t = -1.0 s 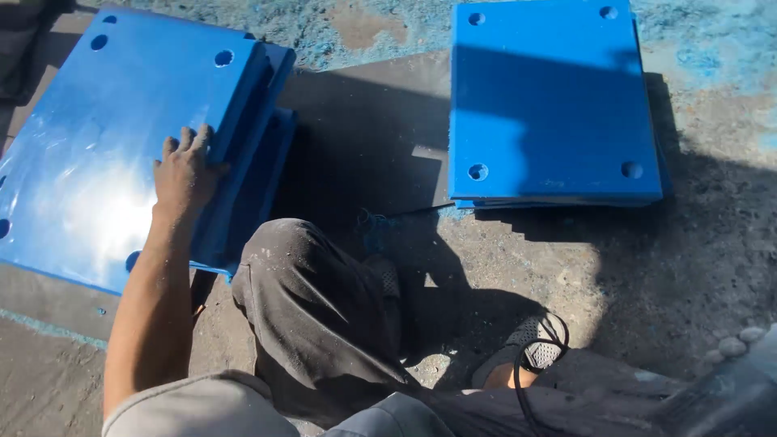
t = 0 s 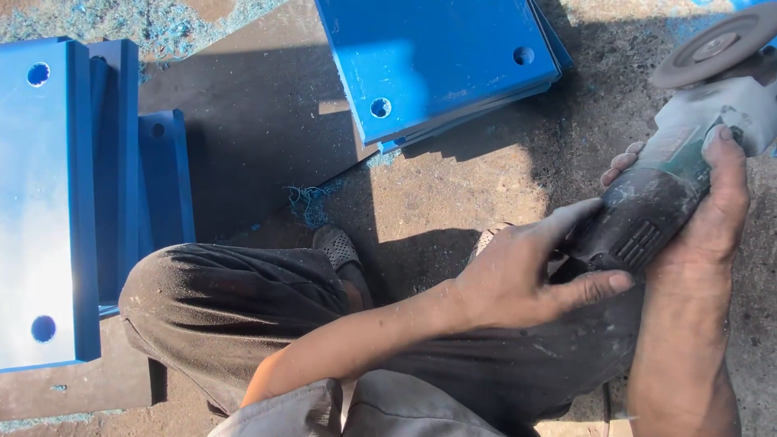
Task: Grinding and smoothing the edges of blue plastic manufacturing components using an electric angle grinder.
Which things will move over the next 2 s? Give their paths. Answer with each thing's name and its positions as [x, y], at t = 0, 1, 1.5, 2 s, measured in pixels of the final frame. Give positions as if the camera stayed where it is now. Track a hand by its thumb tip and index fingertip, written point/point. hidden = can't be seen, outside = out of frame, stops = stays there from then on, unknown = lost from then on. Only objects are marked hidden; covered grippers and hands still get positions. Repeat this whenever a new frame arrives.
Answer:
electric angle grinder: [682, 158] [711, 53] [681, 63] [717, 81]
left hand: [621, 287]/[602, 202] [582, 198]/[559, 177] [583, 191]/[553, 169] [562, 195]/[548, 182]
right hand: [725, 142]/[668, 138] outside [776, 234]/outside outside

